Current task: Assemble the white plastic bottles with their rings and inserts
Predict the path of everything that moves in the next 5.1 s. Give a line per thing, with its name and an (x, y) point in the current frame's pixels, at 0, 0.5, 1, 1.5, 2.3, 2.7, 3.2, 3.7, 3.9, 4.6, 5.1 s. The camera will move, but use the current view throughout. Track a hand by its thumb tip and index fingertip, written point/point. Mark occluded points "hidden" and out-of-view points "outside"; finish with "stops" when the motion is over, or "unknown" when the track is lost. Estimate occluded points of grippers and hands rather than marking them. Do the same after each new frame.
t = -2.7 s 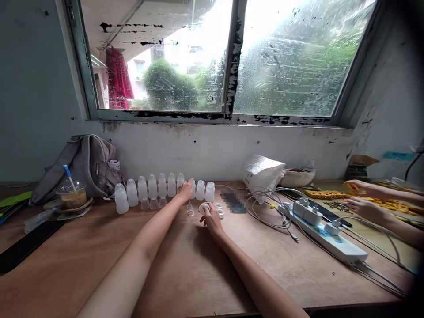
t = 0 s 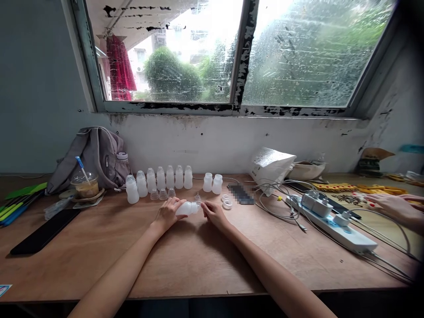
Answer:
white plastic bottle: (187, 208) (189, 210) (189, 212) (188, 207) (202, 194) (202, 198) (203, 201) (206, 204) (209, 205) (190, 206) (190, 207)
white ring with clear nipple: (200, 208) (200, 210) (199, 213) (197, 208) (192, 185) (192, 192) (191, 200) (192, 204) (194, 204) (185, 192) (190, 196)
clear bottle cap: (172, 193) (172, 193) (172, 193) (172, 193) (171, 191) (180, 194) (183, 201) (186, 204) (189, 204) (183, 189) (190, 193)
left hand: (187, 216)/(186, 201) (187, 216)/(188, 203) (185, 216)/(189, 204) (187, 214)/(186, 201) (173, 192)/(172, 184) (179, 196)/(176, 188) (184, 204)/(183, 197) (188, 207)/(187, 199) (191, 209)/(190, 200) (181, 195)/(189, 194) (188, 202)/(192, 201)
right hand: (202, 204)/(205, 212) (196, 218)/(195, 206) (194, 214)/(202, 221) (197, 207)/(197, 213) (206, 199)/(205, 195) unknown

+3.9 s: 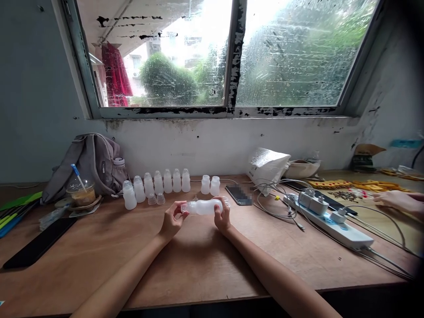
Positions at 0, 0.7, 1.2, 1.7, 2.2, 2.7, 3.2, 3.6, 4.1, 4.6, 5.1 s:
white plastic bottle: (206, 208) (187, 209) (187, 210) (187, 213) (194, 183) stops
white ring with clear nipple: (191, 208) (182, 196) (187, 200) (188, 200) (195, 175) stops
clear bottle cap: (186, 208) (179, 192) (187, 196) (187, 195) (195, 171) stops
clear bottle cap: (160, 199) (160, 199) (160, 199) (160, 199) (160, 199) (160, 199) (160, 199) (160, 199) (160, 198) (167, 197) (175, 199)
clear nipple insert: hidden hidden hidden hidden (196, 205) (196, 205) (196, 205) (196, 205) (196, 205) (194, 206) (187, 213)
left hand: (188, 212)/(186, 203) (177, 198)/(185, 198) (185, 206)/(189, 204) (190, 218)/(188, 204) (178, 211)/(177, 200) (172, 210)/(174, 203) (171, 210)/(173, 204) (168, 209)/(170, 202) (164, 203)/(161, 193) (171, 199)/(168, 193) (178, 202)/(173, 195)
right hand: (215, 204)/(212, 202) (187, 224)/(187, 211) (186, 224)/(187, 217) (187, 200)/(187, 192) (194, 173)/(195, 169) (194, 165)/(197, 164) (193, 172)/(194, 169) (193, 172)/(195, 170) (195, 180)/(195, 179) (195, 205)/(196, 204) (198, 206)/(195, 204)

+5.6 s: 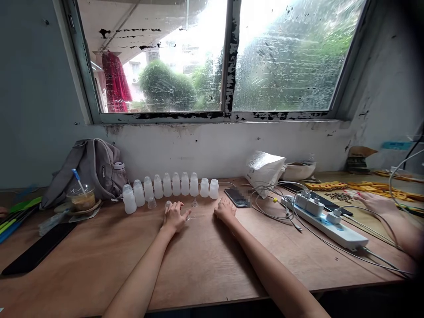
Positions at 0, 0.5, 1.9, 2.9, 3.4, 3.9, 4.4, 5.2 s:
white plastic bottle: (205, 188) (205, 188) (205, 188) (205, 188) (202, 189) (207, 207) (193, 209) (196, 207)
white screw ring: (206, 212) (186, 214) (192, 211) (186, 206) (183, 205) (183, 205) (181, 206) (181, 209)
clear nipple insert: (187, 218) hidden (190, 214) (182, 207) (180, 206) (180, 206) hidden hidden
left hand: (189, 210)/(184, 207) (173, 201)/(177, 202) (189, 206)/(193, 207) (183, 202)/(184, 204) (181, 201)/(181, 203) (181, 201)/(181, 203) (181, 200)/(182, 203) (183, 203)/(182, 200)
right hand: (217, 206)/(220, 201) (184, 218)/(185, 208) (193, 209)/(193, 208) (196, 203)/(196, 195) (202, 189)/(202, 186) (203, 194)/(205, 191) (194, 215)/(195, 205) (199, 212)/(197, 201)

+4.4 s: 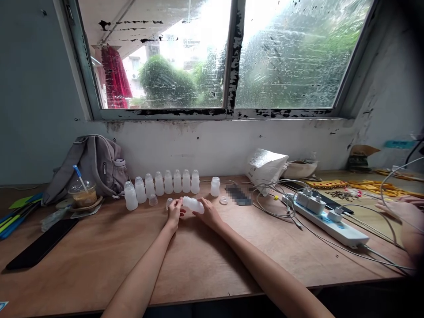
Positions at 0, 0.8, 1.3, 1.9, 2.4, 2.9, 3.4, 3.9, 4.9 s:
white plastic bottle: (195, 206) (198, 204) (202, 203) (201, 206) (199, 206) (199, 206) (199, 208) (191, 214) (193, 218)
white screw ring: (183, 203) (183, 206) (193, 213) (191, 205) (189, 205) (189, 206) (188, 204) (182, 209) (183, 210)
clear nipple insert: hidden hidden (189, 214) (187, 206) (185, 205) (185, 205) hidden hidden hidden
left hand: (182, 197)/(183, 200) (185, 200)/(183, 197) (197, 219)/(193, 209) (193, 208)/(190, 200) (187, 201)/(186, 206) (188, 203)/(186, 201) (189, 203)/(188, 199) (184, 199)/(183, 203) (185, 203)/(185, 205)
right hand: (195, 212)/(196, 202) (200, 210)/(199, 198) (204, 209)/(204, 199) (202, 211)/(199, 200) (201, 212)/(198, 200) (201, 212)/(198, 200) (197, 214)/(196, 203) (186, 219)/(188, 209) (188, 215)/(189, 215)

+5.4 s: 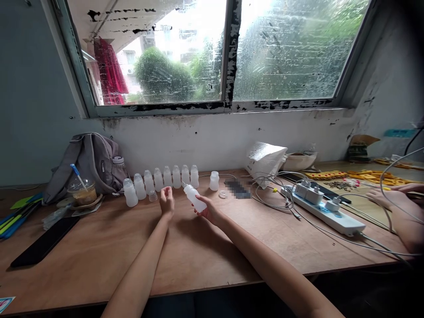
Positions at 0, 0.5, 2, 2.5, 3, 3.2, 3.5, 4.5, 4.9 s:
clear bottle cap: (168, 193) (172, 192) (180, 196) (179, 201) (181, 206) (181, 206) (179, 206) (191, 189) (190, 189)
white screw ring: (189, 190) (191, 189) (186, 197) (183, 201) (185, 206) (185, 206) (183, 206) (191, 194) (190, 194)
clear nipple insert: (185, 185) (186, 187) (182, 196) hidden hidden hidden hidden hidden hidden
left hand: (172, 189)/(172, 189) (172, 190)/(168, 187) (179, 194)/(176, 191) (176, 190)/(176, 191) (174, 199)/(174, 197) (174, 200)/(174, 198) (172, 200)/(171, 198) (175, 189)/(183, 187) (175, 192)/(177, 192)
right hand: (197, 196)/(192, 199) (205, 191)/(205, 191) (202, 195)/(203, 193) (199, 198)/(199, 196) (202, 199)/(202, 202) (202, 201)/(202, 203) (199, 202)/(199, 203) (190, 212)/(191, 202) (191, 203)/(195, 187)

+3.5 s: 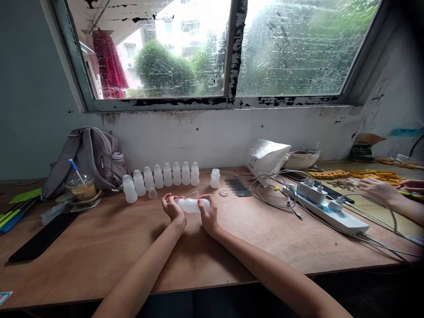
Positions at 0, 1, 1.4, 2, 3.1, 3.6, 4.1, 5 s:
white plastic bottle: (195, 206) (192, 202) (191, 202) (203, 177) stops
clear bottle cap: (180, 203) (191, 187) (190, 187) (204, 165) stops
white screw ring: (184, 204) (191, 191) (190, 191) (203, 169) stops
white screw ring: (224, 193) (224, 193) (224, 193) (224, 193) (219, 190) (221, 194) (187, 196) (186, 202)
clear nipple insert: (195, 193) (195, 193) (195, 193) (195, 193) (195, 191) (188, 201) (185, 205) (184, 204)
left hand: (173, 197)/(171, 195) (175, 186)/(184, 185) (175, 189)/(177, 190) (168, 193)/(167, 191) (198, 193)/(195, 190) (188, 201)/(188, 200) (177, 195)/(180, 194) (184, 197)/(185, 199)
right hand: (200, 200)/(200, 200) (190, 210)/(192, 200) (191, 201)/(196, 185) (203, 168)/(204, 162) (219, 192)/(217, 190) (221, 192)/(222, 192) (190, 201)/(190, 195) (191, 207)/(186, 201)

